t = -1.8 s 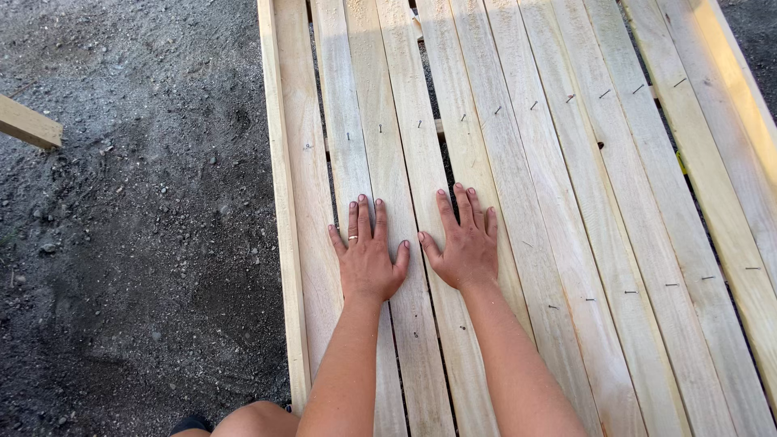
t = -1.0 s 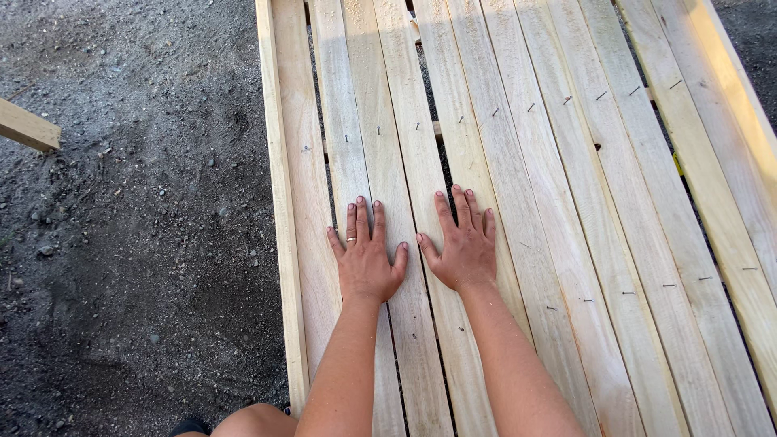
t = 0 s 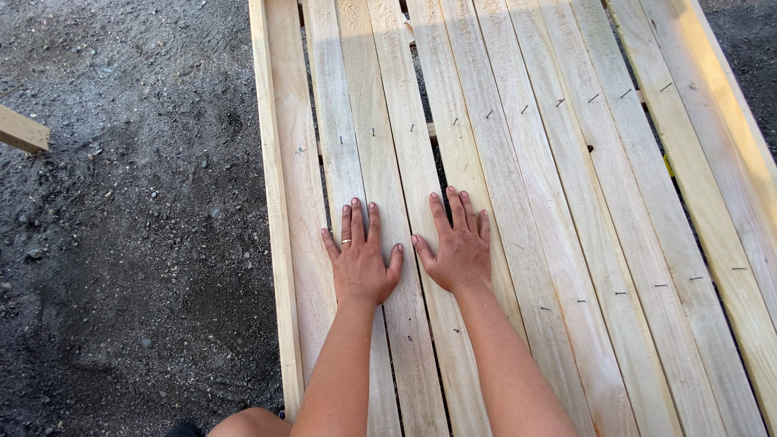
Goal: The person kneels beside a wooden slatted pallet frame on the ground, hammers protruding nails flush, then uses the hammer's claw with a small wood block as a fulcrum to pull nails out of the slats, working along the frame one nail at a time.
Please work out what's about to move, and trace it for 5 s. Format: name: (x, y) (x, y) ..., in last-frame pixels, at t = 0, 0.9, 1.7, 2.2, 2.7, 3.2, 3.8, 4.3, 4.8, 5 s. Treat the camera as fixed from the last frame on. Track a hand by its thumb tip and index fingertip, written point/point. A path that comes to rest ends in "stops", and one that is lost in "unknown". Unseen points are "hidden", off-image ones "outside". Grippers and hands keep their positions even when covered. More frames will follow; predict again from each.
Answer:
small pale wood block: hidden hidden outside outside outside outside (506, 436) outside outside outside
left hand: (397, 245)/(370, 202) (396, 247)/(369, 203) (385, 244)/(356, 203) (476, 258)/(484, 225) (488, 356)/(518, 337) (485, 401)/(513, 370) (452, 425)/(492, 402) outside outside outside
right hand: (415, 237)/(435, 191) (413, 237)/(434, 191) (496, 343)/(545, 327) (509, 354)/(554, 334) (496, 350)/(540, 326) (520, 419)/(546, 396) outside outside outside outside

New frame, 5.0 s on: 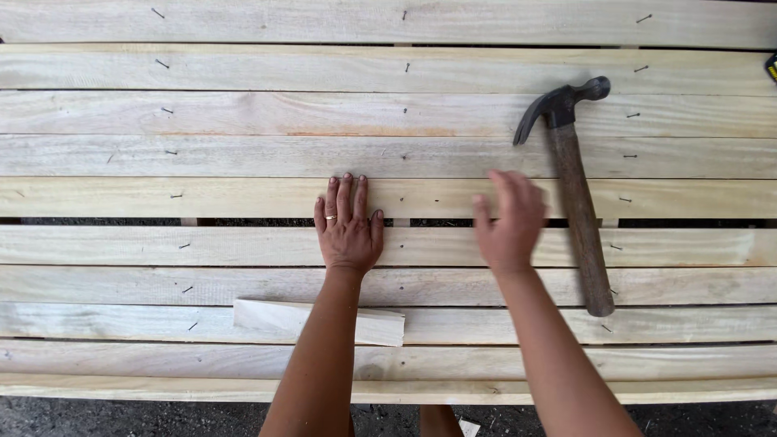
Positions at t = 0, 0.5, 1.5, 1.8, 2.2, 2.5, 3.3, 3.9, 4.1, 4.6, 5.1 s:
left hand: (381, 205)/(363, 167) (386, 216)/(374, 177) (391, 215)/(381, 181) (390, 216)/(381, 182) (391, 184)/(386, 144) (388, 175)/(386, 135) (388, 179)/(389, 144) (392, 206)/(385, 174) (392, 210)/(386, 182) (389, 186)/(385, 161) (391, 126)/(385, 93)
right hand: (472, 192)/(489, 169) (404, 205)/(406, 207) (404, 207)/(405, 204) (419, 214)/(430, 191) (402, 167)/(409, 150) (402, 158)/(404, 158) (426, 168)/(424, 157) (424, 222)/(444, 186) (424, 219)/(442, 184) (428, 146)/(436, 115) (399, 123)/(406, 116)

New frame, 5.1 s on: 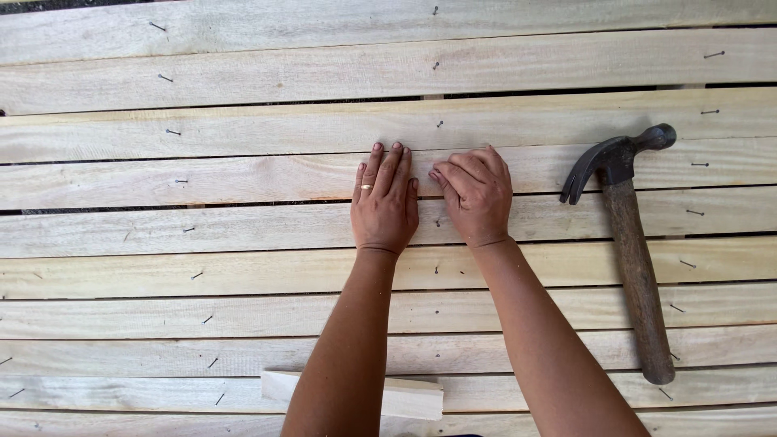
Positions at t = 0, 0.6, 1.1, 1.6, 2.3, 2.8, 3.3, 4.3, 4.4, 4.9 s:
claw hammer with wooden handle: (631, 249) (631, 249) (631, 249) (631, 249) (631, 249) (631, 249) (627, 222) (533, 277) (563, 336) (485, 307)
left hand: (416, 169)/(409, 134) (418, 172)/(414, 141) (423, 165)/(417, 136) (406, 249)/(404, 214) (418, 256)/(396, 215) (418, 258)/(397, 216) (410, 257)/(399, 219) (411, 254)/(408, 218) (411, 255)/(408, 219) (397, 257)/(398, 224)
right hand: (426, 166)/(433, 160) (430, 174)/(436, 166) (431, 161)/(436, 152) (564, 246)/(591, 219) (452, 256)/(484, 212) (453, 258)/(485, 215) (591, 211)/(648, 192) (519, 321)/(535, 310) (528, 360)/(541, 335) (504, 333)/(521, 322)

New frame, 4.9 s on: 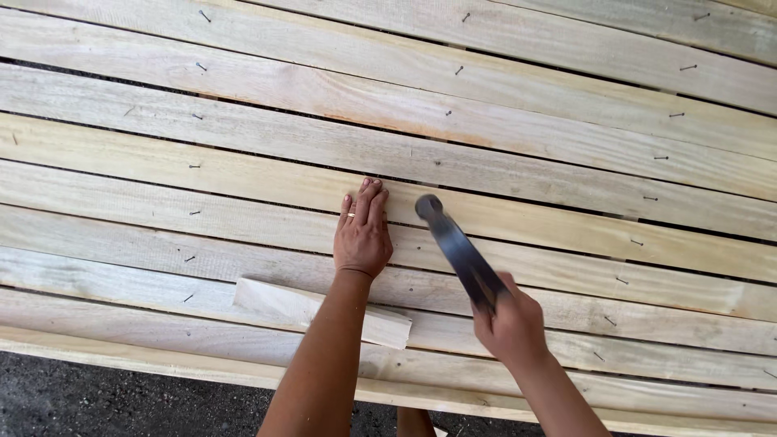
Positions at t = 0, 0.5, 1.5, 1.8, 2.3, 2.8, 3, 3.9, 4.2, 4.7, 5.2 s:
claw hammer with wooden handle: (461, 257) (483, 237) (592, 154) (592, 154) (592, 154) (588, 149) (586, 142) (465, 197) (528, 245) (469, 214) (602, 60)
left hand: (384, 209)/(391, 178) (384, 207)/(390, 183) (407, 171)/(409, 134) (406, 173)/(407, 137) (406, 172)/(404, 138) (401, 168)/(394, 124) (397, 168)/(391, 124) (410, 165)/(403, 118) (410, 165)/(403, 118) (407, 168)/(402, 121) (401, 176)/(396, 130)
right hand: (472, 287)/(488, 282) (480, 263)/(494, 270) (447, 186)/(468, 151) (448, 188)/(468, 155) (446, 185)/(463, 153) (549, 152)/(594, 134) (557, 147)/(593, 140) (461, 229)/(475, 227) (482, 265)/(493, 229) (468, 254)/(476, 257) (575, 105)/(601, 105)

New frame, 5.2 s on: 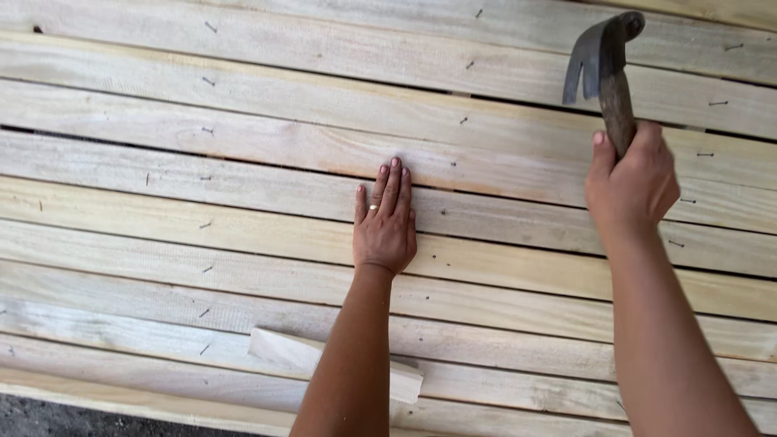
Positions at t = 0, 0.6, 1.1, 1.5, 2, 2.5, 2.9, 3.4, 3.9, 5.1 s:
claw hammer with wooden handle: (618, 115) (647, 67) (647, 67) (647, 67) (647, 67) (647, 67) (647, 67) (647, 67) (647, 67) (555, 152)
small steel nail: (464, 120) (464, 120) (464, 120) (464, 120) (461, 117) (499, 72) (487, 108) (466, 122) stops
left hand: (411, 210)/(405, 164) (403, 219)/(397, 176) (421, 180)/(419, 144) (426, 183)/(426, 149) (424, 188)/(428, 150) (420, 190)/(424, 152) (420, 188)/(426, 152) (423, 189)/(430, 151) (420, 190)/(428, 155) (421, 194)/(424, 161)
right hand: (593, 136)/(623, 135) (469, 169)/(478, 155) (451, 186)/(456, 173) (450, 177)/(453, 178) (452, 130)/(463, 119) (503, 63)/(500, 63) (484, 126)/(485, 119) (472, 127)/(476, 130) (460, 140)/(460, 136) (539, 202)/(537, 202)

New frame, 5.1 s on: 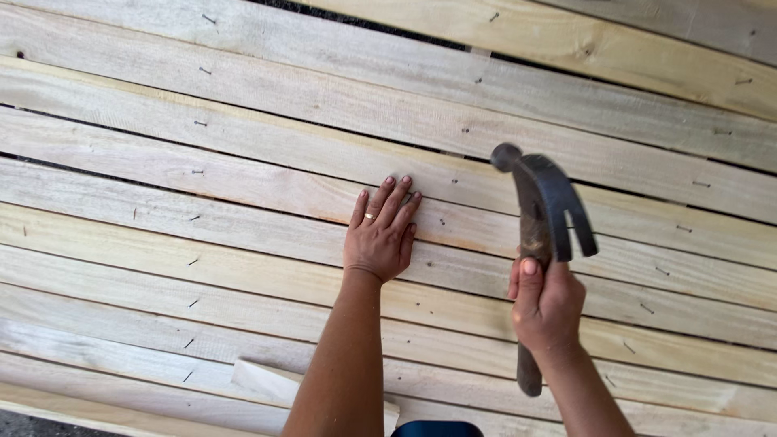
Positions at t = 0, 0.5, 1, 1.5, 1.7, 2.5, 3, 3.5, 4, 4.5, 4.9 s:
claw hammer with wooden handle: (537, 237) (502, 247) (626, 157) (647, 182) stops
yellowish wooden slat: (494, 21) (494, 21) (494, 21) (494, 21) (484, 30) (471, 61) (475, 55) (481, 44) stops
left hand: (410, 226)/(416, 193) (411, 230)/(413, 198) (410, 230)/(411, 198) (440, 79)/(428, 20) (454, 49)/outside (439, 88)/(425, 30) (440, 83)/(429, 21) (427, 127)/(422, 91) (431, 129)/(428, 89) (430, 131)/(424, 92) (428, 124)/(427, 85)
right hand: (522, 256)/(520, 252) (499, 282)/(502, 257) (598, 168)/(631, 166) (492, 77)/(536, 28) (497, 66)/(537, 20) (486, 103)/(512, 54) (467, 143)/(491, 100) (466, 130)/(490, 91) (460, 112)/(463, 108) stops

